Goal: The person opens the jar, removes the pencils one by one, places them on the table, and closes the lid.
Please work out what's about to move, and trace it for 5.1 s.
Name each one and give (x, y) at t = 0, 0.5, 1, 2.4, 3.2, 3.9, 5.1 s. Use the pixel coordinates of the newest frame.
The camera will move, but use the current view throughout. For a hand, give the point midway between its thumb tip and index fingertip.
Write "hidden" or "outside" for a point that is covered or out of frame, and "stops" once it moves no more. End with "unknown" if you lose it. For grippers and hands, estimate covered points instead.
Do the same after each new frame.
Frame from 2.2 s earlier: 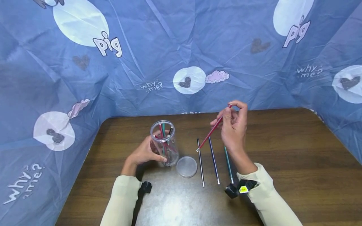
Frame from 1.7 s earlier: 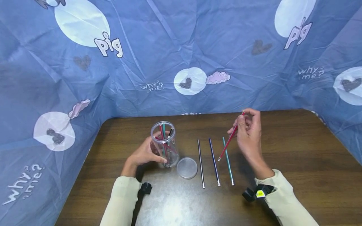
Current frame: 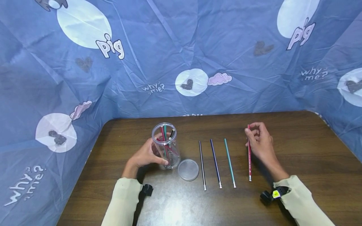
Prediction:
red pencil: (249, 154) (247, 154) (246, 156) (246, 161) (246, 163) stops
right hand: (242, 127) (240, 131) (238, 134) (234, 140) (235, 142) (237, 139) (213, 138)

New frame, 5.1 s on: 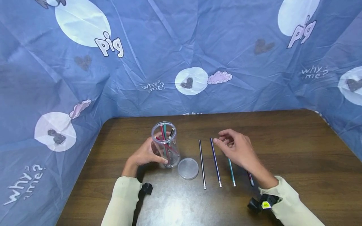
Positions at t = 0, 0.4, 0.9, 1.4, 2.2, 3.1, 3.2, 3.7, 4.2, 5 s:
black pencil: (169, 142) (169, 142) (169, 142) hidden hidden (169, 141) (169, 140) (168, 137) (169, 135) (173, 128)
right hand: (213, 137) (196, 139) (179, 131) (171, 127) (170, 127) (170, 125) (170, 125) (170, 122) (166, 118) (176, 109)

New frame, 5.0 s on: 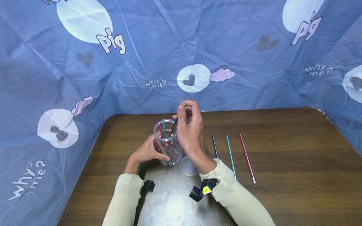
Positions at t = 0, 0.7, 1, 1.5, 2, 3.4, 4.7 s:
black pencil: (175, 125) (174, 124) (175, 122) (179, 115) (196, 107) (261, 132) (263, 134)
right hand: (178, 106) (178, 102) (182, 103) (190, 99) (214, 91) (272, 115) (262, 116)

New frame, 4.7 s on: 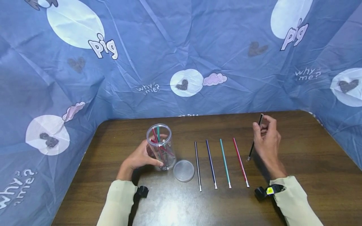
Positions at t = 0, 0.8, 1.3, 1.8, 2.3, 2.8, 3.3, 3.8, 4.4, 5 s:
black pencil: (255, 137) (254, 143) (254, 156) (255, 160) (256, 161) (255, 162) (255, 163) (255, 163) (247, 163) (247, 163)
right hand: (254, 120) (246, 124) (243, 137) (242, 141) (242, 143) (243, 142) (243, 142) (243, 141) (249, 134) (230, 126)

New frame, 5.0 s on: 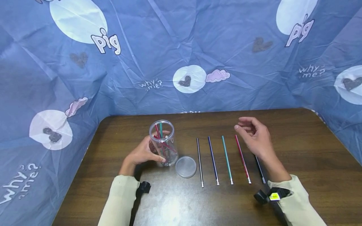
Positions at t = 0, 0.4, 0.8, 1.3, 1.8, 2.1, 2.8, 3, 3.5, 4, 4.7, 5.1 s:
green pencil: hidden hidden (167, 149) (167, 149) (167, 148) (166, 148) (166, 146) (166, 145) (168, 137) (174, 124) (188, 111) (198, 121)
right hand: (233, 123) (211, 125) (185, 128) (167, 136) (167, 139) (166, 139) (166, 134) (166, 133) (169, 120) (180, 107) (198, 98) (207, 105)

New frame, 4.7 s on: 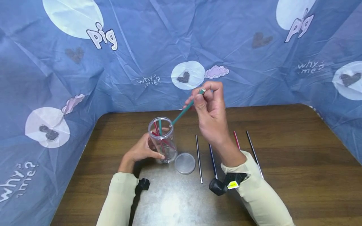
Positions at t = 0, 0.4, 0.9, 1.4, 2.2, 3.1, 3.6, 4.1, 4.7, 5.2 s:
green pencil: (187, 108) (197, 118) (202, 129) (221, 134) (260, 130) (269, 145) (270, 152) (269, 154) stops
right hand: (197, 95) (206, 101) (206, 111) (221, 113) (261, 108) (260, 120) (256, 127) (254, 131) (254, 132) (257, 128)

